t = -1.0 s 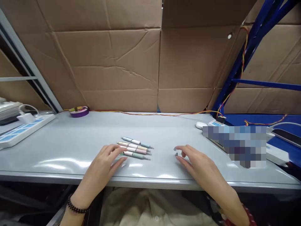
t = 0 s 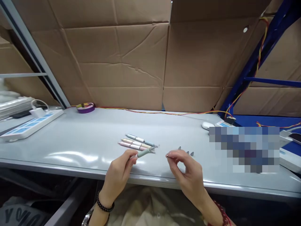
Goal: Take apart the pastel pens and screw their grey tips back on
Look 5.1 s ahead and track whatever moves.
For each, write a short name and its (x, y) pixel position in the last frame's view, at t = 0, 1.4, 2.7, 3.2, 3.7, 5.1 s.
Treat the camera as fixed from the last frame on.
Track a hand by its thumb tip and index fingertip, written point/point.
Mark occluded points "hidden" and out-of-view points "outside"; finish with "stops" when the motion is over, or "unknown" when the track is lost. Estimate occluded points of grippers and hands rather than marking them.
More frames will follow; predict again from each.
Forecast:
pastel green pen: (137, 155) (142, 158) (145, 164) (143, 165) (145, 166) (165, 159)
grey cone pen tip: (167, 156) (167, 157) (167, 162) (164, 165) (166, 165) (194, 164)
left hand: (134, 157)/(137, 158) (141, 159)/(143, 159) (145, 166)/(147, 165) (144, 168)/(145, 167) (145, 168)/(146, 169) (126, 145)/(143, 140)
right hand: (172, 160)/(169, 158) (169, 159)/(166, 157) (167, 164)/(166, 163) (165, 171)/(164, 168) (165, 166)/(164, 168) (193, 164)/(187, 160)

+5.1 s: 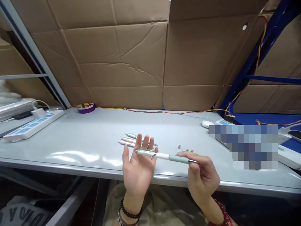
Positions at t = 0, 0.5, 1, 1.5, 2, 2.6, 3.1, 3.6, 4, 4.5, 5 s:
pastel green pen: (165, 156) (115, 157) (95, 167) (185, 140) (191, 138) stops
pastel pink pen: (132, 145) (132, 145) (132, 145) (132, 145) (132, 145) (145, 147) (151, 156) (152, 158) (151, 160) (151, 162) (150, 164)
grey cone pen tip: (192, 161) (141, 156) (125, 163) hidden hidden hidden (208, 148) stops
grey cone pen tip: (192, 151) (192, 151) (192, 151) (192, 151) (192, 151) (200, 147) (174, 158) (169, 161) (167, 161) (167, 163) (167, 164)
left hand: (126, 144)/(143, 138) (82, 149)/(90, 152) (60, 165)/(63, 166) (119, 154)/(125, 146) (134, 149)/(139, 145) (143, 149)/(145, 149) (149, 161)/(153, 155) (151, 162)/(154, 159) (149, 164)/(152, 160) (151, 166)/(152, 162) (151, 165)/(153, 164)
right hand: (192, 161)/(186, 157) (180, 155)/(176, 141) (176, 160)/(170, 148) (197, 153)/(200, 147) (201, 147)/(197, 144) (200, 150)/(197, 148) (179, 161)/(175, 160) (172, 162)/(168, 160) (169, 161)/(166, 164) (168, 163)/(168, 168) (168, 163)/(170, 170)

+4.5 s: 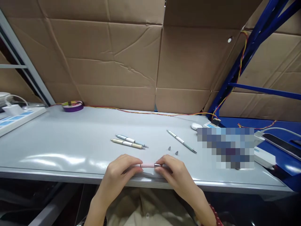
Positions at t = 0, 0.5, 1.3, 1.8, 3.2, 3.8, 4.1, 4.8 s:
pastel pink pen: (139, 166) (139, 167) (145, 160) (132, 164) (144, 159) (178, 139) stops
pastel yellow pen: (128, 144) (128, 144) (128, 144) (128, 144) (128, 144) (128, 144) (127, 148) (139, 160)
grey cone pen tip: (157, 165) (157, 166) (172, 162) (157, 166) (170, 165) hidden hidden (192, 150)
grey cone pen tip: (177, 153) (177, 153) (177, 153) (177, 153) (177, 153) (177, 153) (176, 152) (162, 158)
left hand: (140, 169)/(141, 165) (141, 168)/(142, 167) (137, 161)/(132, 153) (101, 153)/(114, 163) (118, 150)/(130, 152) (132, 148)/(135, 140) (133, 149)/(135, 149) (142, 160)/(143, 159)
right hand: (157, 165)/(158, 170) (157, 166)/(160, 173) (172, 161)/(169, 170) (157, 168)/(155, 169) (167, 167)/(163, 164) (187, 149)/(184, 146) (177, 153)/(174, 153) (165, 161)/(162, 158)

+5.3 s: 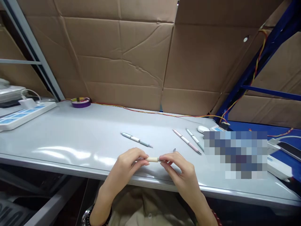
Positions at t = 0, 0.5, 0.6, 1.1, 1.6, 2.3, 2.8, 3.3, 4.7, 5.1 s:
pastel yellow pen: (144, 159) (144, 161) (145, 162) (141, 162) (142, 162) (142, 163) (143, 163) (145, 165) (185, 132) (181, 144)
grey cone pen tip: (161, 159) (161, 163) (161, 164) (158, 164) (159, 164) (161, 165) (160, 166) (170, 169) (203, 155) hidden
left hand: (146, 160)/(147, 160) (147, 161)/(147, 163) (147, 161)/(147, 163) (147, 161)/(147, 163) (147, 162)/(148, 164) (147, 162)/(147, 164) (148, 163)/(148, 165) (114, 148)/(128, 147) (134, 142)/(132, 129) (137, 144)/(141, 135)
right hand: (164, 163)/(159, 161) (163, 164)/(160, 164) (162, 163)/(160, 166) (163, 165)/(159, 165) (161, 163)/(162, 171) (158, 169)/(158, 162) (159, 167)/(158, 167) (168, 169)/(165, 164) (195, 155)/(196, 149) (191, 152)/(190, 147)

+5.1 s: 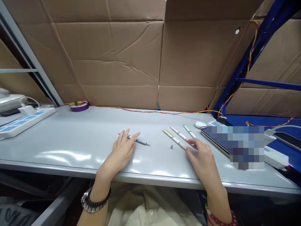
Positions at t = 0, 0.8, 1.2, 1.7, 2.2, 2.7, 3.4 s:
pastel blue pen: (134, 139) (138, 151) (141, 150) (143, 154) (143, 156) (143, 156) (144, 166)
grey cone pen tip: (171, 147) (171, 151) (171, 150) (165, 153) (165, 155) (164, 155) (168, 163)
left hand: (134, 143)/(139, 134) (131, 151)/(137, 150) (132, 156)/(140, 151) (131, 157)/(140, 152) (131, 158)/(140, 154) (132, 158)/(140, 155) (131, 171)/(132, 162)
right hand: (188, 148)/(186, 143) (173, 152)/(171, 151) (174, 153)/(173, 152) (169, 155)/(166, 154) (166, 155)/(165, 159) (165, 157)/(163, 159) (167, 156)/(175, 172)

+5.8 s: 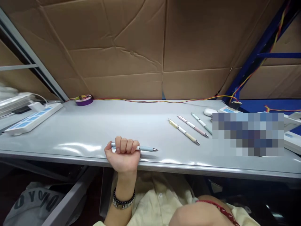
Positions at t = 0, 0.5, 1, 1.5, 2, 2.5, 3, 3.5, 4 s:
pastel green pen: (202, 124) (202, 124) (202, 124) (202, 124) (198, 119) (169, 120) (141, 121) stops
pastel pink pen: (192, 126) (192, 126) (192, 126) (192, 126) (190, 123) (146, 128) (141, 125) stops
pastel yellow pen: (183, 132) (183, 132) (183, 132) (183, 132) (182, 130) (145, 131) (139, 131) (144, 131) (144, 131)
pastel blue pen: (135, 148) (133, 146) (132, 139) (149, 140) (156, 135) (140, 135) (132, 138) (146, 146) (142, 142)
grey cone pen tip: (198, 143) (198, 143) (197, 143) (197, 142) (197, 142) (185, 138) (173, 133) (161, 128) hidden
grey cone pen tip: (156, 150) (155, 148) (155, 141) (164, 137) (172, 133) hidden hidden hidden hidden
left hand: (112, 141)/(118, 152) (111, 142)/(117, 151) (115, 134)/(122, 140) (141, 133)/(141, 135) (151, 136)/(151, 136) (149, 135)/(151, 127) (139, 136)/(139, 136) (153, 147)/(152, 149) (149, 141)/(148, 142)

